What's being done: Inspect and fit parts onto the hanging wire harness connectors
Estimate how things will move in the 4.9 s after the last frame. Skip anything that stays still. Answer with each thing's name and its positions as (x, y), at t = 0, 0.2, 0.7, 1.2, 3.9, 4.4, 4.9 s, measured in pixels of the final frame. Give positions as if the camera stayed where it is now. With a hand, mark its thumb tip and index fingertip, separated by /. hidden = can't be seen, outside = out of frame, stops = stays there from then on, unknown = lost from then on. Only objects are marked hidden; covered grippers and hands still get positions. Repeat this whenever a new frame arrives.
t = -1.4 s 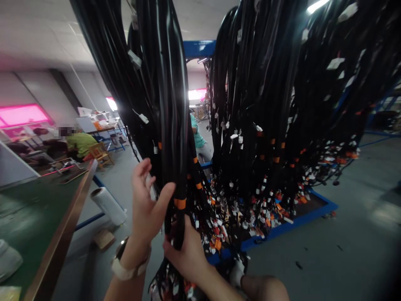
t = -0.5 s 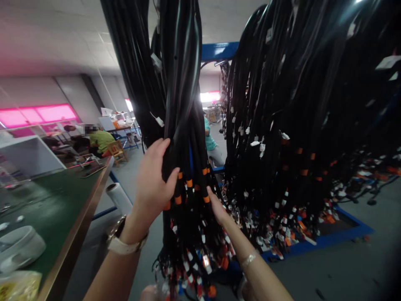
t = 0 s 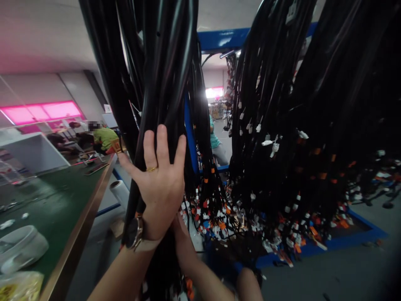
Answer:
bundle of black wire harnesses: (160, 142) (161, 140) (179, 138) (170, 138) (174, 148) (185, 144) (185, 143)
black wire harness with orange tape: hidden hidden (210, 171) (223, 191) (256, 190) (207, 209) (198, 207)
left hand: (197, 164)/(192, 137) (193, 162)/(190, 139) (204, 158)/(203, 138) (191, 160)/(191, 146) (205, 159)/(210, 139) (222, 167)/(231, 148) (210, 165)/(222, 165)
right hand: (179, 213)/(169, 211) (197, 192)/(197, 189) (210, 186)/(208, 182) (219, 217)/(222, 216) (266, 266)/(260, 266) outside (212, 244)/(210, 247)

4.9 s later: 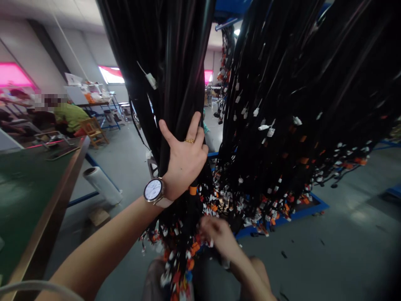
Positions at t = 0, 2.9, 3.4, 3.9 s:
left hand: (206, 148)/(219, 148) (221, 159)/(208, 148) (203, 166)/(205, 155) (200, 166)/(202, 153)
right hand: (203, 225)/(200, 228) (192, 287)/(199, 261) (180, 274)/(177, 268) unknown

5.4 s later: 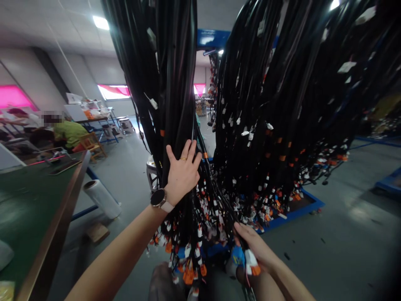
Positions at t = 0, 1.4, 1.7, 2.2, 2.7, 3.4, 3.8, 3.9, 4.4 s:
black wire harness with orange tape: hidden hidden (206, 159) (210, 158) (211, 157) (204, 157) (200, 158) (199, 159) (197, 159)
left hand: (199, 167)/(205, 154) (199, 174)/(202, 173) (199, 174)/(201, 173) (198, 176)/(202, 174) (197, 176)/(203, 174) (200, 173)/(217, 164) (195, 175)/(207, 171) (193, 177)/(204, 172) (193, 177)/(203, 173)

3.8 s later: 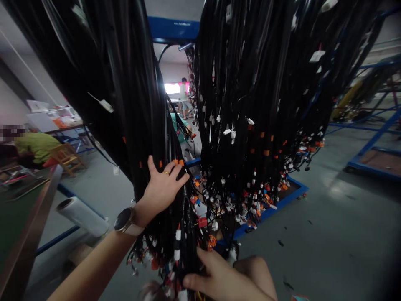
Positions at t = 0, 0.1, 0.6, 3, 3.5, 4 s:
left hand: (177, 183)/(189, 177) (175, 185)/(187, 179) (175, 185)/(186, 179) (180, 186)/(198, 173) (179, 185)/(196, 177) (178, 183)/(193, 178)
right hand: (186, 283)/(185, 265) (205, 227)/(207, 241) (179, 179)/(182, 174) (211, 238)/(205, 234) unknown

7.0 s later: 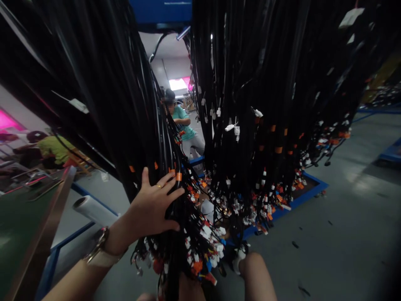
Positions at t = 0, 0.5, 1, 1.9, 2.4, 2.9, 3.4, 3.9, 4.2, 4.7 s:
bundle of black wire harnesses: (138, 144) (137, 147) (137, 148) (131, 151) (131, 152) (137, 152) (144, 150) stops
black wire harness with orange tape: hidden hidden hidden hidden (178, 165) (183, 165) (193, 167) (191, 166) (189, 167) (186, 167)
left hand: (180, 221)/(186, 191) (177, 222)/(187, 196) (186, 212)/(184, 198) (172, 217)/(173, 203) (172, 214)/(174, 201) (175, 214)/(177, 200) (174, 215)/(177, 200) (178, 215)/(179, 199) (179, 215)/(181, 198) (182, 213)/(182, 197)

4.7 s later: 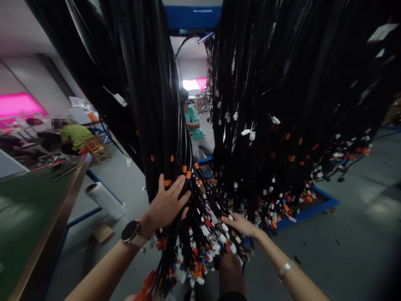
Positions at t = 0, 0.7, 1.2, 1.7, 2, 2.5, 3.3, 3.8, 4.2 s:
black wire harness with orange tape: (196, 166) (199, 164) (195, 167) (191, 168) (188, 169) hidden hidden hidden hidden
left hand: (190, 207)/(191, 193) (193, 206)/(194, 192) (192, 209)/(201, 193) (183, 208)/(195, 198) (182, 208)/(193, 199) (181, 208)/(192, 198) (183, 205)/(196, 196) stops
right hand: (223, 219)/(222, 222) (235, 214)/(234, 231) (212, 256)/(200, 258) (185, 266)/(185, 259) (203, 193)/(201, 199) (197, 194)/(199, 194) (231, 228)/(231, 231) (246, 232)/(241, 229) (257, 221)/(264, 231)

